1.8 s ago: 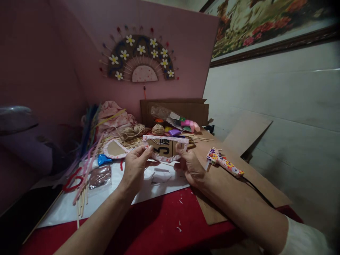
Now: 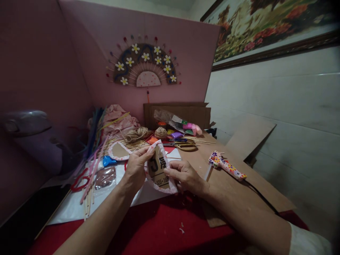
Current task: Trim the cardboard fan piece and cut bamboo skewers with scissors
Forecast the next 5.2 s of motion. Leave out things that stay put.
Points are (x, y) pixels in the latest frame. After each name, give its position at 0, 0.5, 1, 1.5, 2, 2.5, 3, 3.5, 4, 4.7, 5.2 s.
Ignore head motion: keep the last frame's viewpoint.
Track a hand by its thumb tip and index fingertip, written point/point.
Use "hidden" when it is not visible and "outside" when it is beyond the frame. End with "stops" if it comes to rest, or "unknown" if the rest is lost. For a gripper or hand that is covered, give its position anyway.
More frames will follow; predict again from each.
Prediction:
pink-edged printed cardboard semicircle: (159, 168) (163, 155) (164, 155) (166, 153) (165, 152) (161, 147) (165, 148) (166, 150) (169, 157) stops
left hand: (157, 149)/(158, 151) (155, 146)/(160, 150) (160, 150)/(163, 153) (161, 151)/(163, 155) (159, 148)/(163, 155) (158, 149)/(158, 154) (162, 150)/(161, 155) (163, 152)/(163, 156) (165, 155)/(165, 161) stops
right hand: (163, 170)/(167, 177) (169, 158)/(171, 166) (168, 157)/(171, 166) (169, 157)/(172, 165) (169, 156)/(172, 164) (170, 155)/(171, 166) (170, 156)/(172, 166) (173, 151)/(178, 164) (180, 146)/(179, 161) (180, 146)/(173, 157) (183, 144)/(180, 160)

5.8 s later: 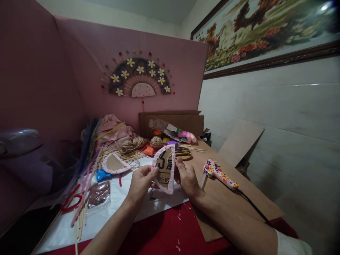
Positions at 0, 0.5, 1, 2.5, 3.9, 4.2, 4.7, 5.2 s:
pink-edged printed cardboard semicircle: (164, 168) (164, 167) (164, 167) (158, 164) (130, 153) (125, 151) (131, 153) (135, 156)
short bamboo skewer: hidden hidden hidden hidden (164, 177) (164, 178) (174, 158) (192, 145)
left hand: (161, 168)/(158, 174) (160, 167)/(159, 172) (160, 168)/(159, 174) (154, 164)/(157, 168) (127, 156)/(126, 158) (123, 156)/(123, 156) (128, 157)/(128, 158) (133, 158)/(133, 160)
right hand: (178, 157)/(176, 175) (174, 159)/(174, 174) (169, 163)/(172, 172) (176, 157)/(171, 169) (176, 175)/(171, 174) (177, 175)/(173, 176) (177, 160)/(178, 165) (195, 146)/(192, 146)

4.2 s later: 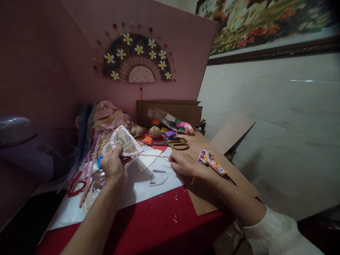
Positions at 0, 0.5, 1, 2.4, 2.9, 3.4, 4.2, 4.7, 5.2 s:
pink-edged printed cardboard semicircle: (125, 142) (131, 144) (135, 146) (139, 146) (140, 146) (141, 147) (145, 149) (155, 157) (156, 157)
floral hot glue gun: (211, 162) (211, 162) (211, 162) (211, 158) (211, 158) (212, 157) (225, 155) (220, 156) (220, 156)
short bamboo skewer: (163, 166) (172, 148) (189, 136) hidden hidden hidden hidden hidden hidden
left hand: (124, 146)/(123, 146) (129, 147)/(128, 148) (133, 148)/(133, 150) (137, 150)/(136, 151) (138, 150)/(136, 151) (139, 151)/(137, 152) (143, 153)/(142, 153) (155, 156)/(150, 162) (155, 156)/(151, 162)
right hand: (174, 163)/(170, 164) (175, 150)/(175, 155) (191, 137)/(189, 136) (211, 168)/(210, 158) (215, 165)/(209, 158) (218, 161)/(212, 156) (229, 157)/(226, 160) (224, 159)/(221, 162) (225, 156)/(220, 159)

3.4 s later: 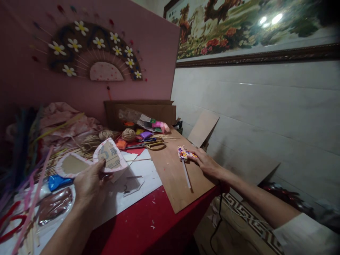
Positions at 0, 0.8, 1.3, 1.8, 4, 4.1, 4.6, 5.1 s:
pink-edged printed cardboard semicircle: (109, 156) (115, 157) (127, 164) (128, 164) (133, 169) (132, 168) (126, 164) (124, 166)
floral hot glue gun: (186, 154) (196, 150) (191, 152) (192, 152) (191, 162) stops
left hand: (107, 161)/(105, 162) (113, 162)/(111, 162) (127, 163)/(122, 170) (127, 164)/(123, 170) (126, 166)/(125, 174) (125, 167)/(124, 174) (120, 162)/(120, 168) (119, 163)/(117, 170)
right hand: (192, 156)/(187, 153) (200, 152)/(197, 155) (195, 154)/(194, 157) (196, 152)/(193, 155) unknown

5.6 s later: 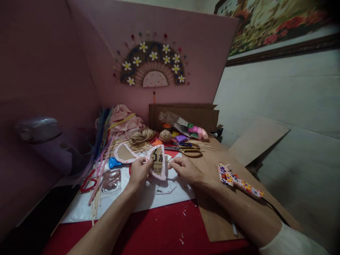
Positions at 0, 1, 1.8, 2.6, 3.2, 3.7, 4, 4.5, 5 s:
pink-edged printed cardboard semicircle: (157, 161) (137, 148) (162, 151) (126, 155) stops
long bamboo skewer: (168, 162) (168, 162) (169, 162) (168, 162) (167, 156) stops
large jute twine ball: (137, 138) (137, 138) (137, 138) (137, 138) (146, 127) (146, 127) (142, 133) (141, 128) (148, 127)
left hand: (155, 158)/(153, 163) (136, 150)/(134, 154) (158, 156)/(155, 159) (136, 140)/(132, 132) (148, 127)/(150, 119) (149, 124)/(149, 125) (146, 138)/(142, 136) (147, 128)/(144, 132) (154, 125)/(153, 125)
right hand: (171, 163)/(169, 170) (181, 152)/(176, 155) (175, 160)/(176, 167) (187, 150)/(185, 157) (184, 154)/(185, 163) stops

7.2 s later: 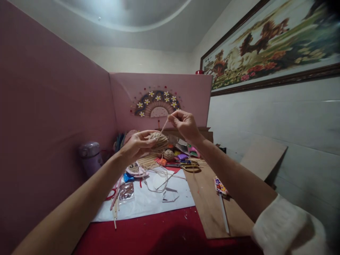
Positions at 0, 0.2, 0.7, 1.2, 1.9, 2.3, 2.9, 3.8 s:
large jute twine ball: (158, 141) (156, 138) (154, 148) (155, 165) (151, 145) (157, 144) stops
jute twine ball: (161, 152) (161, 152) (161, 152) (161, 152) (161, 152) (161, 152) (162, 151) (164, 123)
left hand: (156, 140)/(160, 132) (154, 139)/(155, 130) (152, 149)/(152, 140) (156, 162)/(159, 155) (155, 142)/(152, 140) (161, 146)/(160, 144) (161, 153)/(165, 147) (163, 125)/(165, 119)
right hand: (167, 117)/(171, 124) (162, 140)/(164, 147) (160, 149)/(162, 157) (161, 156)/(162, 158) (186, 145)/(189, 155) (193, 152)/(194, 160) (191, 153)/(194, 161) (184, 157)/(183, 158)

